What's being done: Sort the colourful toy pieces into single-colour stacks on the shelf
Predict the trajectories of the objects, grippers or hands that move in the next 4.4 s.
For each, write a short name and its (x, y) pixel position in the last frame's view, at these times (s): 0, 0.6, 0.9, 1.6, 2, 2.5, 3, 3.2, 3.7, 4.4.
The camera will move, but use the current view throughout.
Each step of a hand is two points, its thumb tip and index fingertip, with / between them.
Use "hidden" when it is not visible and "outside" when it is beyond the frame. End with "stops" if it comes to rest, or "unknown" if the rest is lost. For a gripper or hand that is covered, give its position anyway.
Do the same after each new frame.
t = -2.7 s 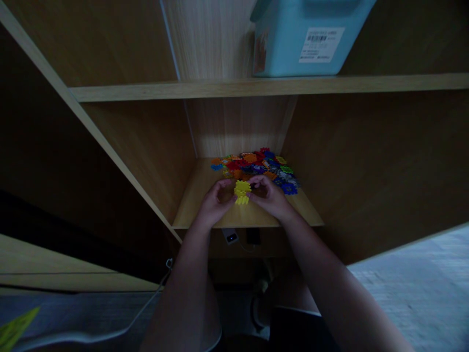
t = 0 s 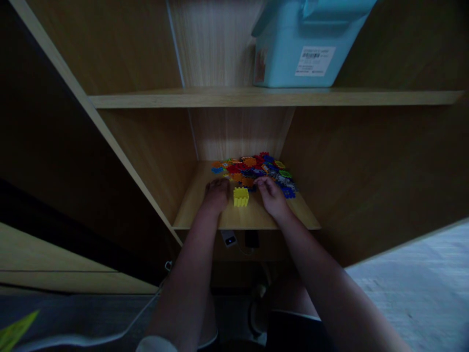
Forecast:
yellow piece with picture sticker: hidden (221, 187) (219, 185) (229, 181) (244, 188) (242, 189) (241, 192) stops
left hand: (226, 191)/(231, 182) (224, 191)/(218, 185) (221, 191)/(215, 185) (231, 183)/(222, 178) (246, 191)/(235, 186) (237, 188)/(233, 186) (240, 205)/(233, 186) (243, 205)/(237, 186) (242, 202)/(237, 186) (241, 201)/(237, 185)
right hand: (259, 182)/(255, 184) (260, 182)/(256, 184) (260, 182)/(256, 184) (246, 199)/(254, 184) stops

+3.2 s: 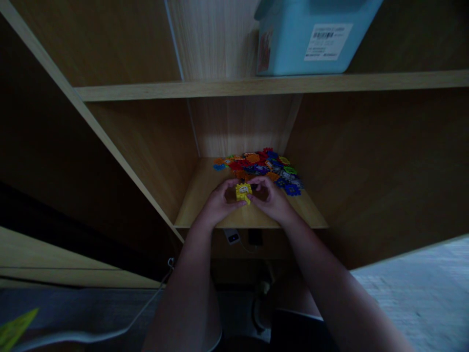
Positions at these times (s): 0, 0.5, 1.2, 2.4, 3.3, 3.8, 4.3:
yellow gear-shaped piece: (284, 160) (284, 160) (284, 160) hidden hidden (279, 158) (271, 154)
left hand: (246, 203)/(239, 184) (244, 199)/(240, 183) (244, 199)/(240, 183) (226, 181)/(227, 183) (229, 184)/(229, 184) stops

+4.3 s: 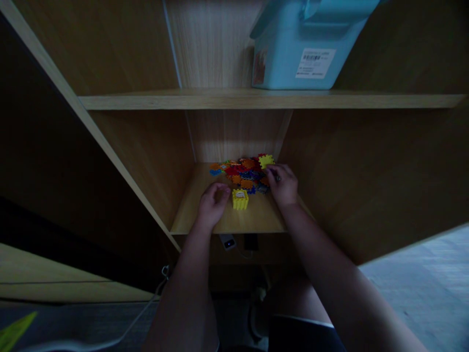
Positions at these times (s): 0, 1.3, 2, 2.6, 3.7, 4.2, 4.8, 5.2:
yellow gear-shaped piece: (266, 160) (259, 172) (242, 190) (240, 194) stops
left hand: (228, 190)/(227, 189) (230, 192)/(229, 190) (232, 196)/(229, 186) (236, 203)/(233, 186) stops
right hand: (269, 171)/(266, 169) (260, 176)/(262, 176) (246, 198)/(252, 192) (245, 199)/(250, 194) (248, 195)/(250, 192) stops

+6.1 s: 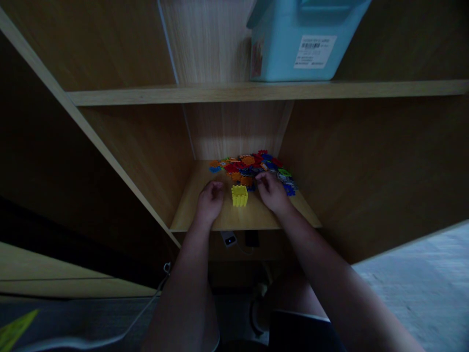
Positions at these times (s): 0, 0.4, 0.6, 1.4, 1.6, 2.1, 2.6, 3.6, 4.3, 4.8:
stack of yellow toy pieces: (240, 198) (240, 198) (239, 197) (230, 195) (218, 192) (190, 186) stops
yellow gear-shaped piece: (239, 191) (239, 191) (240, 190) (232, 188) (220, 186) (191, 180) (188, 178) stops
left hand: (219, 191)/(222, 186) (214, 188)/(217, 185) (214, 188)/(217, 185) (268, 229)/(277, 231) (322, 305)/(338, 311) (310, 308)/(320, 312) (310, 306)/(314, 304) (320, 333)/(311, 314) unknown
right hand: (257, 183)/(255, 180) (241, 213)/(242, 180) (243, 210)/(243, 181) (238, 197)/(239, 181) (224, 203)/(227, 178) (196, 196)/(200, 173) (193, 194)/(196, 173) (193, 194)/(195, 174) (236, 185)/(239, 182) (245, 183)/(246, 184)

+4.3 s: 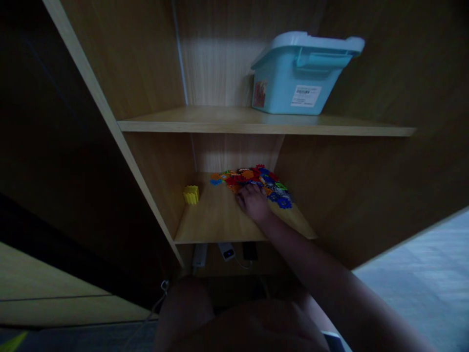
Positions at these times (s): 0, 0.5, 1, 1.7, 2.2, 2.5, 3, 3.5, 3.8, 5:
orange gear-shaped piece: (245, 196) (247, 197) (242, 207) (243, 208) stops
orange gear-shaped piece: (267, 191) (267, 191) (267, 191) (266, 190) (265, 189) (262, 187) (242, 204) stops
right hand: (238, 197)/(240, 195) (246, 195)/(247, 197) (233, 208)/(235, 209) (263, 190)/(263, 191) (265, 194)/(266, 194) (263, 192)/(265, 191) (245, 209)/(248, 201) (245, 213)/(247, 206) (244, 215)/(246, 207) (243, 211)/(246, 205)

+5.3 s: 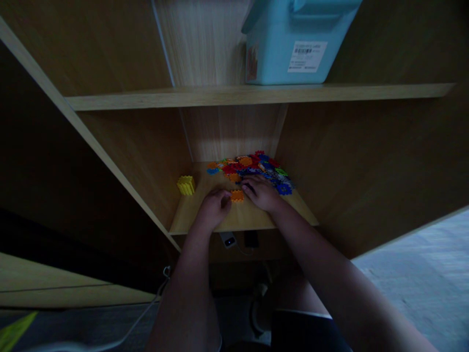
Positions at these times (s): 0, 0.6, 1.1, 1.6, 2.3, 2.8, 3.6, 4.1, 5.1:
orange gear-shaped piece: (233, 177) (233, 177) (231, 176) (227, 183) (236, 186) (237, 193) stops
left hand: (229, 201)/(232, 199) (227, 201)/(232, 199) (226, 194)/(230, 194) (222, 187)/(225, 194) (225, 191)/(225, 189) (227, 201)/(229, 192) (227, 202)/(231, 193) (226, 200)/(230, 193) (228, 186)/(230, 183)
right hand: (243, 187)/(241, 185) (236, 186)/(231, 187) (240, 190)/(230, 180) (236, 195)/(233, 192) (241, 193)/(246, 187) (243, 198)/(245, 190) (242, 200)/(244, 192) (242, 199)/(243, 191) (238, 206)/(239, 187)

